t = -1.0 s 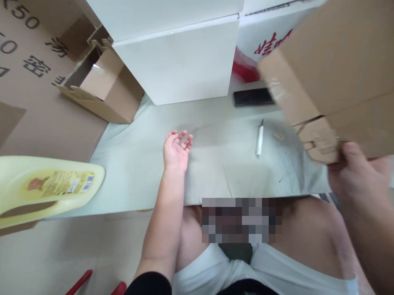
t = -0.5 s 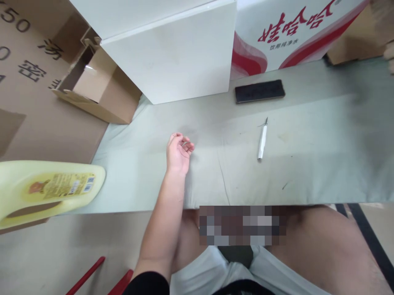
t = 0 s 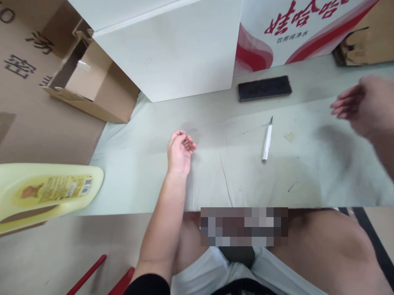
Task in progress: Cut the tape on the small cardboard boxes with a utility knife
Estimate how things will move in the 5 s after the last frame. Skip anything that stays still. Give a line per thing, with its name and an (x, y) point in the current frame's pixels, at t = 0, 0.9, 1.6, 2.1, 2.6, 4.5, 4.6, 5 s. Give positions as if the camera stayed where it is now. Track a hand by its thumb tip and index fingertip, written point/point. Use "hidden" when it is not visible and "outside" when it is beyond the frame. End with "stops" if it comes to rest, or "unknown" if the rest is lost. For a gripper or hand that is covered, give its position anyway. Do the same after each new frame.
small taped cardboard box: (95, 84) (96, 79) (120, 117) (223, 141) (229, 143) (242, 146) (243, 144) (240, 143)
left hand: (186, 135)/(182, 135) (130, 106)/(117, 94) (87, 145)/(90, 141) (144, 160)/(135, 160) (165, 167)/(161, 161) (191, 181)/(199, 126) (192, 185)/(200, 125) (209, 167)/(198, 128)
right hand: (344, 95)/(333, 106) (222, 178)/(229, 184) (223, 178)/(232, 185) (322, 126)/(309, 112) (278, 143)/(275, 122) unknown

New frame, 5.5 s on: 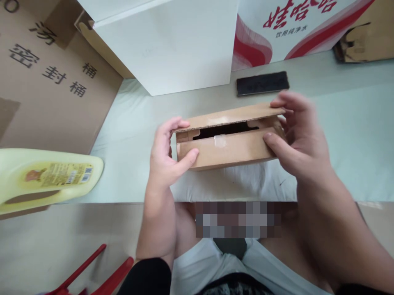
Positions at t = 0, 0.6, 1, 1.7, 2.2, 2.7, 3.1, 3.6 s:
left hand: (197, 150)/(184, 122) (218, 170)/(213, 137) (219, 168)/(213, 133) (217, 166)/(219, 137) (217, 166)/(218, 136) (215, 163)/(216, 132) (214, 165)/(217, 137) (212, 165)/(217, 137)
right hand: (263, 138)/(270, 100) (261, 136)/(252, 127) (268, 130)/(259, 118) (263, 133)/(255, 126) (261, 133)/(256, 126) (261, 134)/(255, 125) (244, 155)/(231, 136) (238, 152)/(229, 139)

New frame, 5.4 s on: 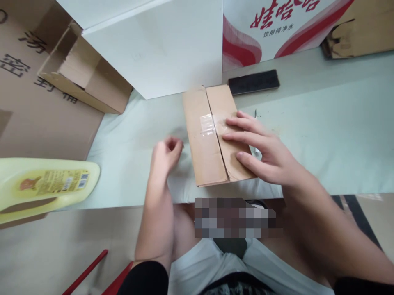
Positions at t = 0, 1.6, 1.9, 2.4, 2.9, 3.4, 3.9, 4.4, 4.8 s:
small taped cardboard box: (217, 135) (210, 138) (213, 138) (221, 143) (219, 147) stops
white utility knife: hidden (253, 129) (268, 123) (299, 156) (280, 157) (264, 162) (252, 163) (247, 164) (255, 169)
left hand: (178, 139)/(178, 141) (202, 156)/(212, 135) (205, 158)/(214, 135) (231, 168)/(230, 142) (225, 173)/(218, 145) (225, 175)/(218, 147) unknown
right hand: (235, 156)/(219, 139) (255, 139)/(250, 125) (266, 123)/(259, 101) (249, 143)/(258, 135) (235, 144)/(225, 135) (230, 150)/(228, 141) (227, 153)/(222, 145) (225, 154)/(219, 148) (233, 159)/(226, 156)

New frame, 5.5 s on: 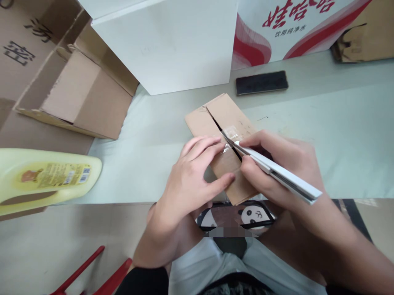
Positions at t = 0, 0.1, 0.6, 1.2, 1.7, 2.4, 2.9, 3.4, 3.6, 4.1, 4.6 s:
small taped cardboard box: (226, 146) (226, 146) (226, 146) (226, 147) (227, 146) (235, 148) (225, 150) (203, 147) (202, 141) (206, 133) (208, 130)
left hand: (233, 172)/(225, 147) (234, 172)/(225, 147) (233, 171)/(227, 148) (233, 171)/(227, 147) (234, 171)/(227, 147) (233, 171)/(226, 146) (220, 165)/(214, 142) (181, 145)/(170, 138) (159, 138)/(143, 129) (160, 134)/(150, 129) (168, 133)/(163, 130)
right hand: (248, 158)/(242, 155) (248, 158)/(244, 156) (250, 162)/(251, 166) (251, 164)/(255, 171) (255, 168)/(258, 177) (270, 139)/(267, 128) (268, 138)/(264, 125) (261, 139)/(255, 129) (249, 142)/(241, 140) (239, 138)/(239, 130) (232, 138)/(239, 122)

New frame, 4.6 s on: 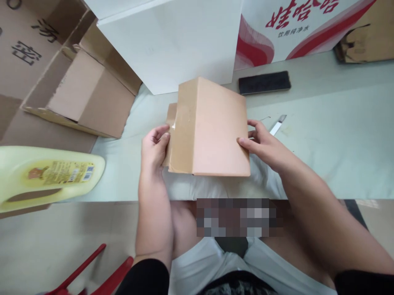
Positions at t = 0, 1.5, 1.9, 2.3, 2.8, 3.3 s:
small taped cardboard box: (211, 129) (195, 139) (195, 139) (197, 139) (197, 138) (203, 135)
left hand: (172, 132)/(166, 129) (155, 133)/(151, 138) (150, 132)/(147, 137) unknown
right hand: (234, 138)/(242, 122) (227, 149)/(233, 128) (227, 150)/(233, 128) (228, 150)/(233, 128) (226, 149)/(234, 127) (238, 137)/(250, 117)

